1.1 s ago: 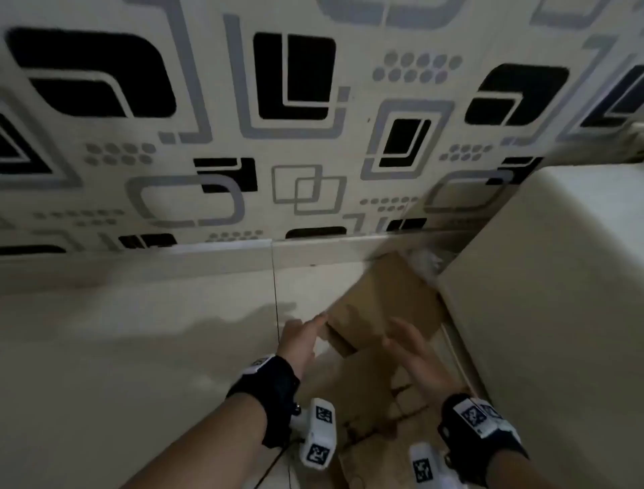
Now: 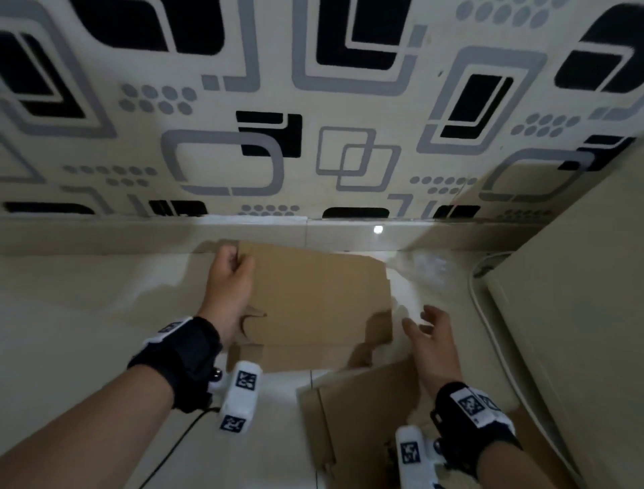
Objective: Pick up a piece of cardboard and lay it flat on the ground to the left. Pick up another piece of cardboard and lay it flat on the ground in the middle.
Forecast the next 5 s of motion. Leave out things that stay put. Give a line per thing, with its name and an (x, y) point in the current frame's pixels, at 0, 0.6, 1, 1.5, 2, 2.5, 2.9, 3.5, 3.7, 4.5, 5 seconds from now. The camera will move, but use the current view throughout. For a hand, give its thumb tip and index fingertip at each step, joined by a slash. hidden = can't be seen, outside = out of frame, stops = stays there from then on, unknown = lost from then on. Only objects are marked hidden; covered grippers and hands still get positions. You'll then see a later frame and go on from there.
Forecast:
small plain flattened cardboard: (312, 305) (185, 303) (173, 304) (185, 321) (185, 321) (185, 321) (185, 321) (185, 321) hidden hidden hidden
flattened cardboard with printed QR code: (364, 429) (364, 429) (364, 429) (364, 429) (388, 453) (337, 416) (293, 362) (263, 305) (254, 311) (213, 327) (215, 314)
left hand: (249, 258)/(248, 265) (150, 313)/(130, 281) (170, 336)/(171, 311) (324, 385)/(299, 379) (372, 414)/(348, 397) (343, 341)/(335, 323) (265, 267)/(249, 243) (176, 258)/(170, 236) (162, 279)/(159, 259) (127, 348)/(125, 338) (132, 340)/(128, 345)
right hand: (405, 319)/(421, 306) (284, 304)/(288, 291) (289, 315)/(286, 308) (409, 356)/(413, 333) (447, 390)/(454, 362) (465, 380)/(449, 367) (440, 371)/(429, 376) (400, 328)/(385, 305) (387, 321)/(376, 298) (327, 282)/(318, 276) (306, 299)/(317, 281)

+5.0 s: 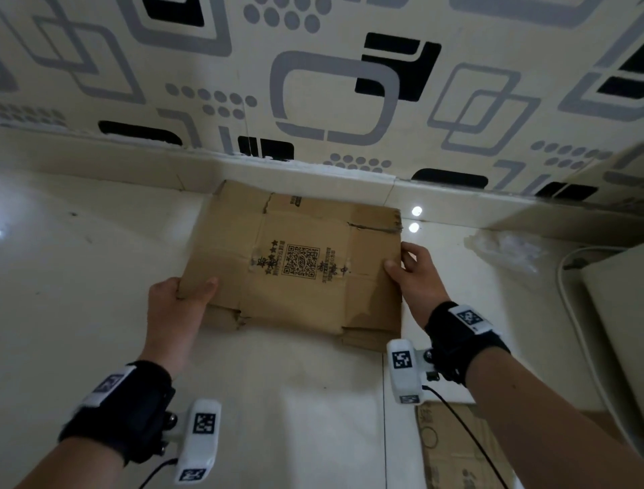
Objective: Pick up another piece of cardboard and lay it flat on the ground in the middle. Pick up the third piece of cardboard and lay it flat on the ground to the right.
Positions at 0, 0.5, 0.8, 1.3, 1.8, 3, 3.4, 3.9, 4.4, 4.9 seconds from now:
flattened cardboard with printed QR code: (297, 263) (283, 262) stops
flattened cardboard with white shipping label: (461, 451) (461, 451) (461, 451) (461, 451) outside (525, 382) (483, 332) (344, 280) (285, 276) (287, 276)
left hand: (214, 275)/(208, 281) (204, 280)/(171, 263) (263, 271)/(263, 248) (485, 485)/(448, 408) (474, 433)/(473, 397) (440, 349)/(445, 318) (399, 299)/(400, 278) (270, 252)/(260, 211) (236, 255)/(224, 228) (239, 261)/(230, 234)
right hand: (389, 262)/(398, 246) (379, 263)/(385, 241) (438, 289)/(426, 285) (505, 295)/(493, 284) (587, 376)/(571, 357) (614, 367)/(610, 360) (575, 324)/(569, 287) (435, 269)/(437, 239) (379, 278)/(374, 250) (372, 286)/(370, 257)

